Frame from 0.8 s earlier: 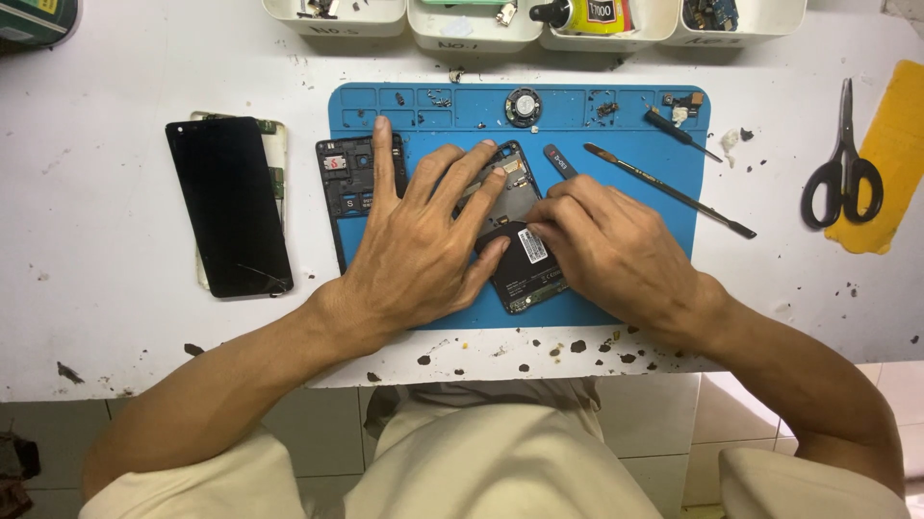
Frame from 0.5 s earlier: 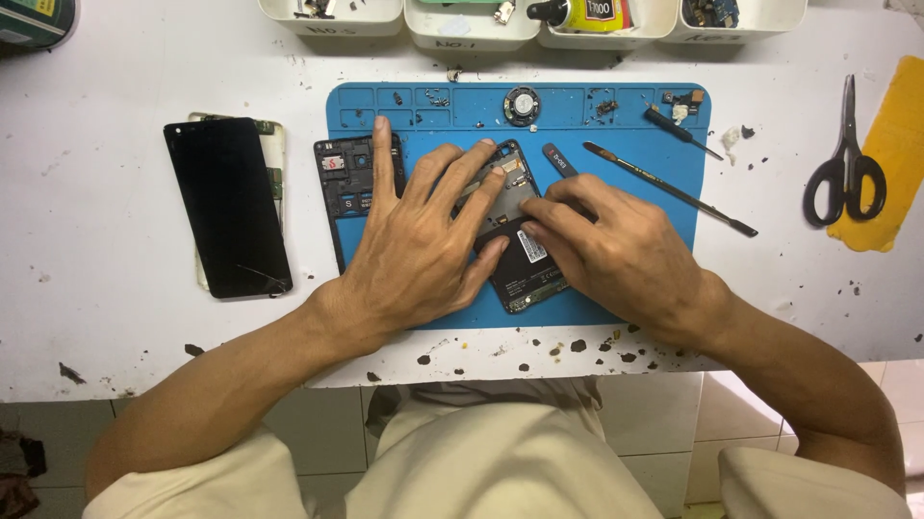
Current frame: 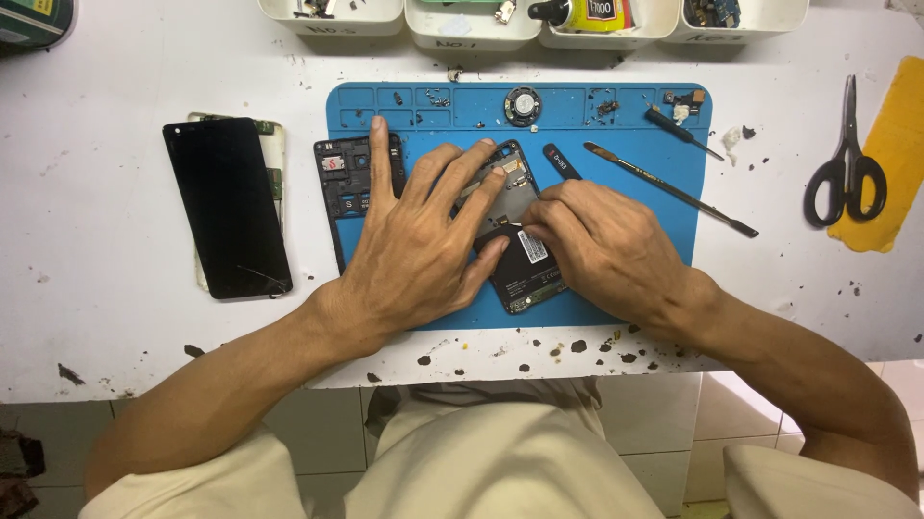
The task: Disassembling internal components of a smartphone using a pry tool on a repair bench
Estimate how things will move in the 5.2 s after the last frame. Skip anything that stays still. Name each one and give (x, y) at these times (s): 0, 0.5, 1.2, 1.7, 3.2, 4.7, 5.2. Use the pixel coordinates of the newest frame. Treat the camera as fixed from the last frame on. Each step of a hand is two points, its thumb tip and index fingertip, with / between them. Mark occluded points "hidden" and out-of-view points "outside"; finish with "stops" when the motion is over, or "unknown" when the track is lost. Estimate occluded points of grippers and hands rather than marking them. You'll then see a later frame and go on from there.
black tweezers: (563, 166) (563, 166) (563, 166) (563, 166) (603, 187) (588, 151) (595, 154)
left hand: (506, 240)/(501, 172) (510, 240)/(503, 172) (513, 234)/(502, 223) (508, 231)/(503, 220) (535, 297)/(506, 219) (501, 314)/(503, 225) (496, 317)/(497, 229)
right hand: (526, 217)/(537, 218) (536, 224)/(534, 220) (534, 225)/(527, 208) (529, 219)/(539, 223) (616, 211)/(608, 202) (547, 193)/(563, 159) (550, 190)/(567, 162)

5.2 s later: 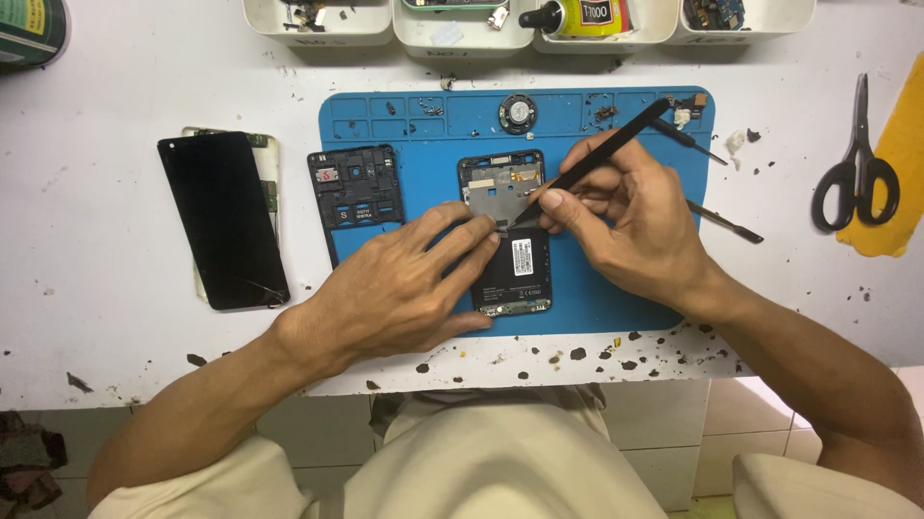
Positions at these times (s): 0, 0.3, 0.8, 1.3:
black tweezers: (592, 161) (594, 165) (605, 187) (614, 215)
right hand: (545, 199)/(562, 171) (548, 203)/(566, 175) (554, 216)/(571, 194) (555, 240)/(576, 216)

